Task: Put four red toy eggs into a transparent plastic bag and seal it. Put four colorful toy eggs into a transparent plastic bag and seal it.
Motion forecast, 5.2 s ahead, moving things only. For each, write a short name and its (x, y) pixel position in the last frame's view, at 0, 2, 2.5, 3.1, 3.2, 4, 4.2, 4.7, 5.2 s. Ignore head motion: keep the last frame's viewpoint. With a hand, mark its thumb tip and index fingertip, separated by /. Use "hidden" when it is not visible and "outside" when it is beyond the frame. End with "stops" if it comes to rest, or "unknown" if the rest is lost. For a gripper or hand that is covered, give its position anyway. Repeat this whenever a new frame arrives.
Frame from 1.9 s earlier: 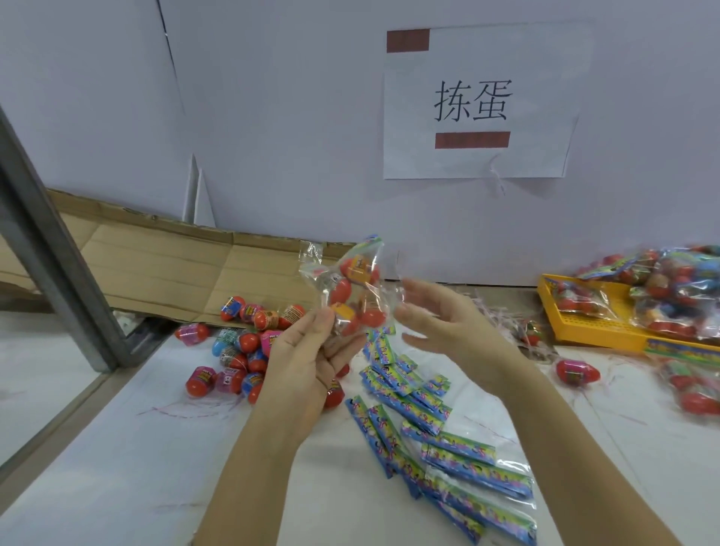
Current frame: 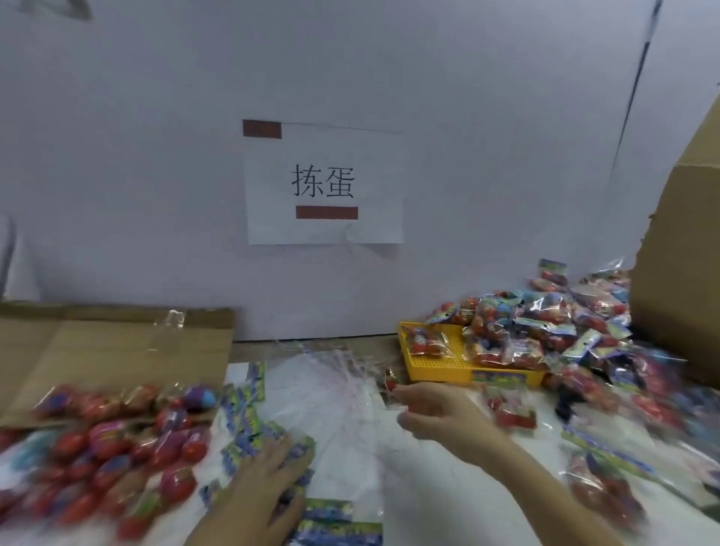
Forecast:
clear plastic bag with colorful header: hidden (225, 379) (219, 467) (239, 422) (228, 419) (242, 443) (158, 416) (124, 413) (207, 420)
red toy egg with pink wrapper: hidden hidden hidden hidden hidden hidden hidden (227, 411) (218, 355)
left hand: (312, 474)/(309, 418) (208, 393)/(221, 383) (209, 420)/(254, 419) (218, 398)/(249, 394) (200, 402)/(247, 402) (239, 416)/(240, 401) (139, 386)/(150, 384) (111, 393)/(117, 394) (206, 412)/(200, 393)
right hand: (393, 418)/(389, 394) (342, 382)/(330, 389) (285, 396)/(282, 392) (239, 483)/(233, 405) (250, 443)/(264, 387) (296, 403)/(322, 359) (257, 443)/(245, 438) (205, 428)/(190, 413) (225, 347)/(215, 335)

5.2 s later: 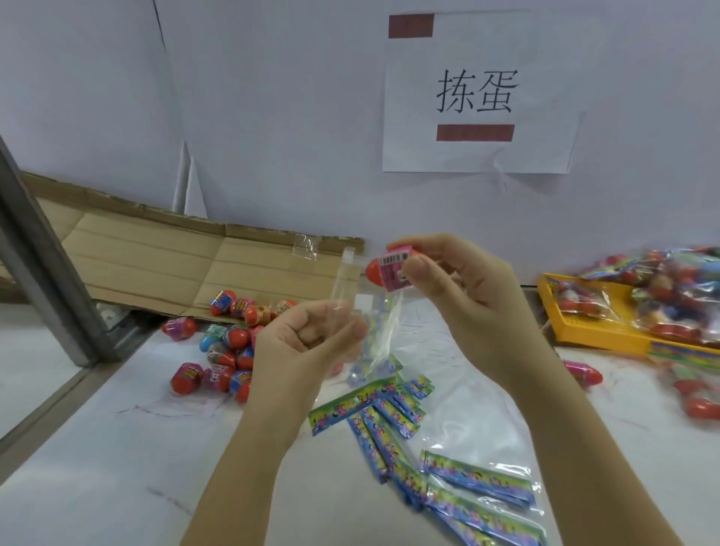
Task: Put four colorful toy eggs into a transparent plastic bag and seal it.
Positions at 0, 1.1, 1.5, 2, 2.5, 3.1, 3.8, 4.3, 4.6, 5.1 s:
clear plastic bag with colorful header: (362, 338) (386, 357) (381, 346) (371, 350) (378, 327) (380, 315) (275, 281) (350, 296) (379, 310) (382, 314)
red toy egg with pink wrapper: (391, 268) (398, 324) (375, 323) (353, 341) (355, 327) (358, 338) (264, 304) (318, 319) (351, 335) (354, 338)
red toy egg with green wrapper: hidden hidden hidden hidden hidden hidden (310, 413) (438, 234) (418, 250) (414, 299)
left hand: (365, 329)/(352, 311) (384, 329)/(380, 298) (369, 322)/(378, 300) (352, 319)/(363, 307) (366, 322)/(373, 320) (377, 338)/(370, 320) (281, 304)/(280, 288) (351, 330)/(333, 289) (380, 359)/(368, 305) (382, 363)/(370, 305)
right hand: (403, 259)/(387, 246) (384, 273)/(373, 276) (377, 307)/(385, 298) (353, 345)/(363, 314) (366, 322)/(371, 288) (366, 311)/(375, 279) (298, 419)/(305, 388) (444, 228)/(454, 217) (419, 255)/(432, 219) (415, 292)/(423, 280)

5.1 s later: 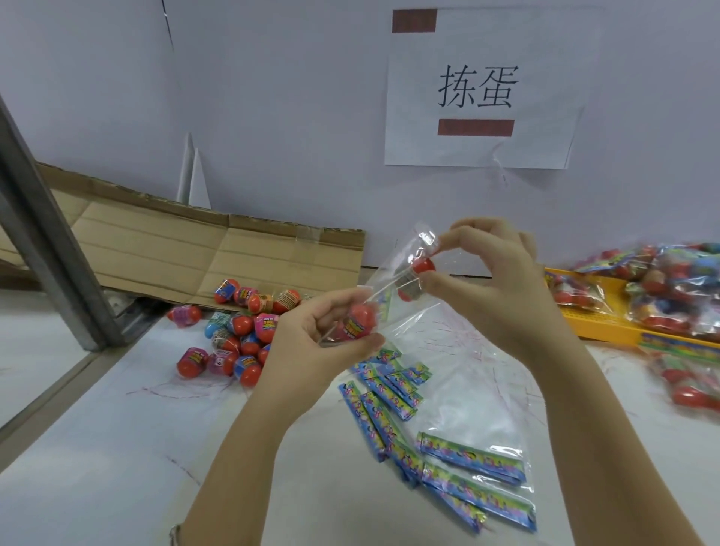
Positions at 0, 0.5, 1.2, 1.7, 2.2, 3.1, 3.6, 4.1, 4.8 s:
clear plastic bag with colorful header: (382, 298) (385, 294) (380, 284) (373, 283) (347, 313) (230, 278) (285, 278) (335, 290) (375, 324)
red toy egg with pink wrapper: (356, 322) (352, 313) (351, 303) (345, 302) (330, 330) (225, 307) (264, 307) (310, 317) (350, 340)
red toy egg with green wrapper: (414, 278) (386, 288) (391, 304) (385, 308) (374, 337) (275, 301) (296, 296) (341, 318) (380, 344)
red toy egg with orange wrapper: hidden hidden hidden hidden hidden hidden (318, 376) (456, 226) (410, 218)
left hand: (382, 346)/(371, 291) (386, 323)/(377, 281) (374, 313)/(372, 284) (366, 312)/(362, 279) (369, 328)/(369, 309) (255, 282)/(245, 263) (302, 298)/(277, 253) (354, 324)/(331, 260) (391, 356)/(371, 275)
right hand: (415, 277)/(422, 265) (423, 262)/(450, 194) (391, 282)/(381, 269) (384, 284)/(383, 260) (362, 307)/(366, 302) (282, 405)/(266, 355) (313, 383)/(296, 361) (443, 251)/(455, 205) (411, 241)/(421, 201)

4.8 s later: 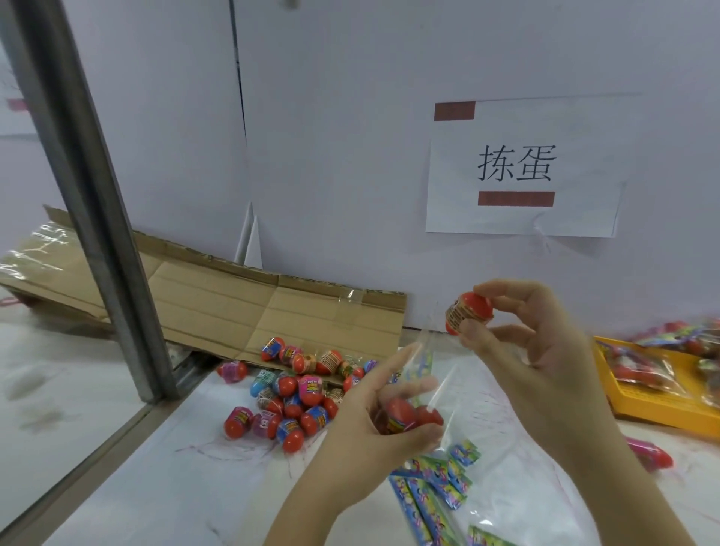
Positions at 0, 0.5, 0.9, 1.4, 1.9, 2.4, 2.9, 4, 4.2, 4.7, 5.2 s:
clear plastic bag with colorful header: (422, 400) (428, 401) (436, 405) (434, 410) (415, 392) (420, 397) (311, 357) (403, 395) (407, 398) (401, 388) (410, 398)
red toy egg with pink wrapper: (397, 415) (402, 420) (410, 421) (407, 422) (405, 424) (405, 427) (301, 392) (384, 430) (387, 432) (378, 423) (386, 425)
red toy egg with green wrapper: (428, 422) (434, 425) (433, 423) (432, 421) (431, 418) (438, 424) (329, 376) (410, 426) (414, 429) (412, 420) (421, 424)
red toy egg with orange wrapper: (468, 313) (452, 337) (437, 373) (420, 400) (398, 374) (401, 375) (286, 350) (388, 375) (392, 378) (381, 371) (394, 383)
red toy egg with purple wrapper: hidden hidden hidden hidden hidden hidden hidden (437, 338) (438, 352) (417, 366) (429, 381)
left hand: (440, 436)/(417, 348) (452, 431)/(427, 348) (462, 427)/(445, 353) (457, 425)/(455, 390) (418, 388)/(417, 360) (409, 373)/(422, 370) (276, 329)/(294, 334) (403, 378)/(403, 354) (403, 383)/(408, 355) (386, 365)/(395, 345) (386, 363)/(407, 350)
right hand: (466, 329)/(475, 291) (440, 353)/(452, 324) (441, 373)/(440, 361) (427, 378)/(434, 383) (433, 342)/(441, 304) (410, 383)/(411, 375) (410, 391)/(397, 376) (442, 340)/(441, 320) (442, 346)/(427, 334) (437, 373)/(446, 293) (411, 361)/(421, 359)

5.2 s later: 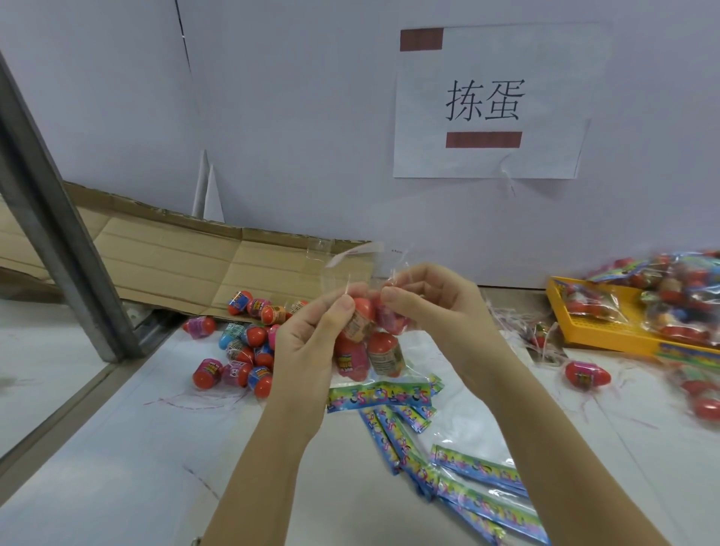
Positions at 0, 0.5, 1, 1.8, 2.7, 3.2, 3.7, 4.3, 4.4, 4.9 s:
clear plastic bag with colorful header: (374, 332) (371, 340) (376, 360) (403, 378) (347, 367) (374, 356) (377, 358) (381, 339) stops
red toy egg with pink wrapper: (351, 358) (359, 372) (360, 386) (383, 411) (329, 390) (354, 385) (359, 388) (362, 362) stops
red toy egg with green wrapper: (385, 355) (392, 363) (389, 378) (411, 407) (358, 387) (387, 381) (392, 380) (394, 358) stops
red toy egg with orange wrapper: (358, 319) (356, 330) (360, 346) (398, 368) (336, 352) (359, 345) (354, 343) (367, 326) stops
red toy egg with purple wrapper: (391, 314) (394, 320) (391, 337) (426, 367) (366, 350) (398, 339) (391, 335) (406, 317) stops
left hand: (349, 299)/(371, 287) (331, 293)/(348, 291) (345, 300)/(334, 276) (392, 318)/(392, 283) (321, 311)/(318, 285) (338, 302)/(330, 273) (378, 353)/(374, 311) (354, 307)/(367, 288) (354, 310)/(364, 289) (347, 305)/(359, 292)
right hand: (374, 296)/(384, 294) (380, 299)/(383, 295) (386, 287)/(387, 262) (405, 284)/(406, 296) (516, 365)/(496, 355) (392, 336)/(383, 321) (379, 340)/(367, 327) (402, 309)/(402, 288) (404, 297)/(401, 295) (413, 299)/(404, 300)

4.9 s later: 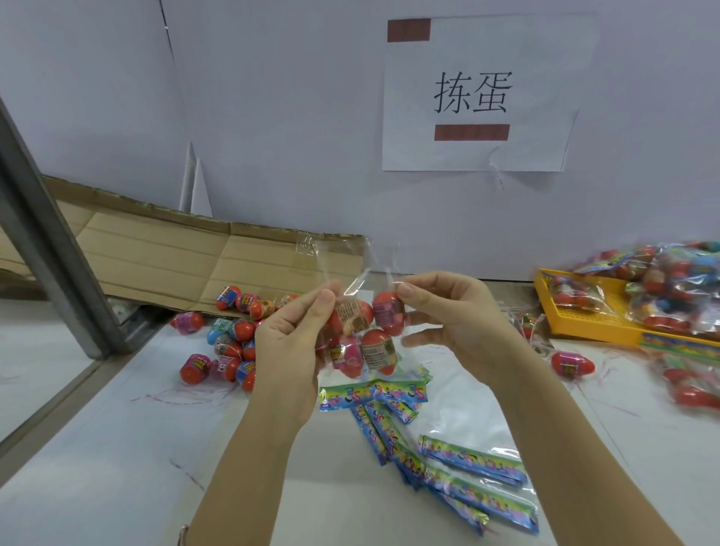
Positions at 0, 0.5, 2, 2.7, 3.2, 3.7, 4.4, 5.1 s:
clear plastic bag with colorful header: (364, 332) (371, 332) (386, 349) (383, 336) (384, 337) (375, 300) (365, 281) (380, 276)
red toy egg with pink wrapper: (348, 356) (352, 352) (363, 363) (361, 349) (361, 350) (350, 287) (342, 272) (361, 265)
red toy egg with green wrapper: (379, 351) (385, 350) (399, 358) (395, 347) (395, 349) (387, 316) (376, 272) (393, 274)
red toy egg with orange wrapper: (351, 316) (356, 315) (369, 321) (367, 307) (369, 308) (359, 312) (352, 309) (359, 307)
red toy egg with purple wrapper: (388, 312) (393, 311) (410, 316) (409, 306) (410, 310) (395, 301) (387, 308) (400, 308)
left hand: (332, 298)/(344, 284) (335, 296)/(342, 282) (333, 316)/(343, 326) (369, 329)/(346, 281) (362, 326)/(328, 257) (338, 291)/(373, 311) (350, 307)/(353, 301) (337, 299)/(354, 294)
right hand: (398, 291)/(390, 293) (413, 292)/(404, 286) (437, 299)/(437, 302) (439, 295)/(444, 291) (416, 334)/(395, 305) (405, 317)/(380, 286) (380, 318)/(376, 288) (379, 319)/(383, 290)

